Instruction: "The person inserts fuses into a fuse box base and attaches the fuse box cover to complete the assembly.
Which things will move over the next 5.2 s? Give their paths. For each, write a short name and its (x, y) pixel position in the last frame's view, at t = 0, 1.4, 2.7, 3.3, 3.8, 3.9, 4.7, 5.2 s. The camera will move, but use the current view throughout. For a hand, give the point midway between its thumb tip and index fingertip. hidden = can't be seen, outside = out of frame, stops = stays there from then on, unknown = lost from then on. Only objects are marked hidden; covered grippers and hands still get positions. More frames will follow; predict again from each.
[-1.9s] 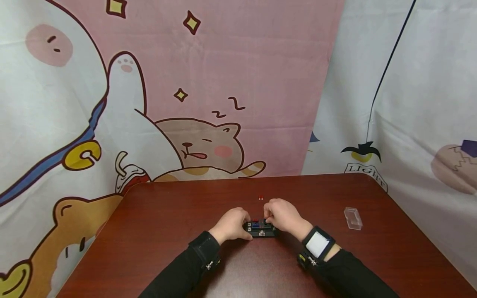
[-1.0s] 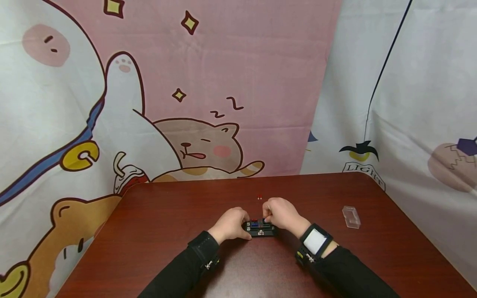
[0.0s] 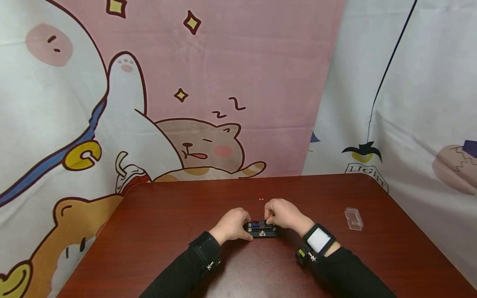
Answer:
right hand: (266, 224) (265, 199) (260, 199) (262, 199) (262, 199) (261, 199) (264, 202) (266, 208)

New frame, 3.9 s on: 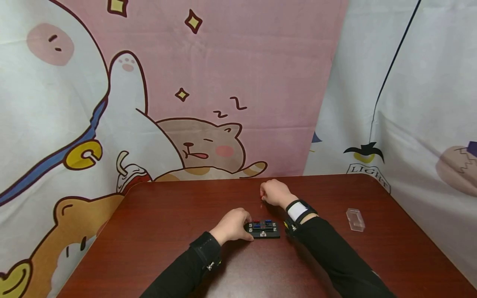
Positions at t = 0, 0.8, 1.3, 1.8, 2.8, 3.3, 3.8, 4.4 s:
red blade fuse: (262, 198) (265, 201) (267, 206) (267, 214) (268, 223) stops
right hand: (262, 199) (265, 202) (267, 208) (267, 216) (269, 226) stops

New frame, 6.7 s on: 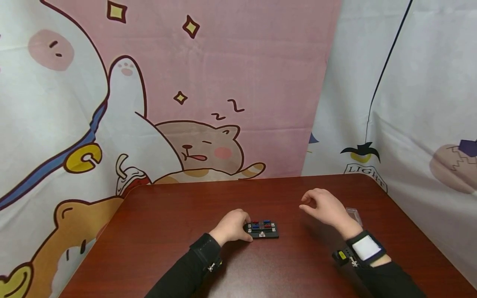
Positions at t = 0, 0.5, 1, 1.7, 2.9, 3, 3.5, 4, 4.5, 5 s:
clear plastic fuse box cover: (354, 217) hidden hidden (350, 218) (313, 205) (308, 205) (293, 206) (274, 214) (264, 219) (260, 223)
right hand: (303, 207) (322, 207) (343, 209) (350, 220) (316, 209) (312, 209) (295, 208) (274, 215) (263, 220) (259, 224)

